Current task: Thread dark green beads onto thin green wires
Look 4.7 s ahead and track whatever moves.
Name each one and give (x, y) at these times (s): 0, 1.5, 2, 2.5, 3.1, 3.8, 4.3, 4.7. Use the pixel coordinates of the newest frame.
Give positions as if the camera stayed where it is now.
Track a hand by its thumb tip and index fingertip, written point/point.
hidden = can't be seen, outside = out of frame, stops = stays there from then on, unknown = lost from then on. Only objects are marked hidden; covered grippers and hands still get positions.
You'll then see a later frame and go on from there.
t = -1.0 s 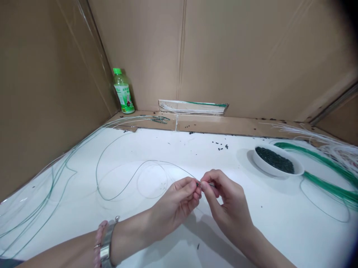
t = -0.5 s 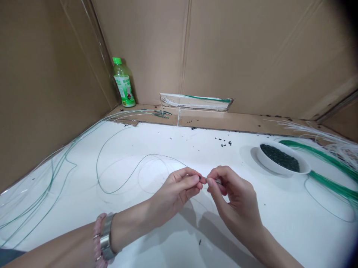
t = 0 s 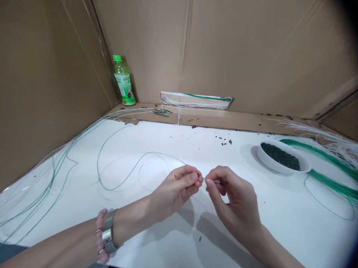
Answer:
thin green wire: (125, 180) (130, 174) (182, 153) (157, 153) (153, 156) (139, 173) (124, 190) (127, 180)
dark green bead: hidden hidden hidden hidden hidden hidden (205, 161) (210, 184)
left hand: (199, 174)/(199, 175) (185, 112)/(182, 114) (197, 115)/(195, 112) (293, 163)/(287, 158) (294, 161)/(287, 156) (292, 108)/(281, 116) (210, 163)/(207, 161) (211, 190)/(209, 183)
right hand: (208, 182)/(208, 186) (211, 182)/(208, 187) (210, 185)/(208, 185) (190, 188)/(189, 188) (189, 187)/(188, 190) (203, 184)/(199, 186) (219, 169)/(218, 175) (216, 184)/(217, 191)

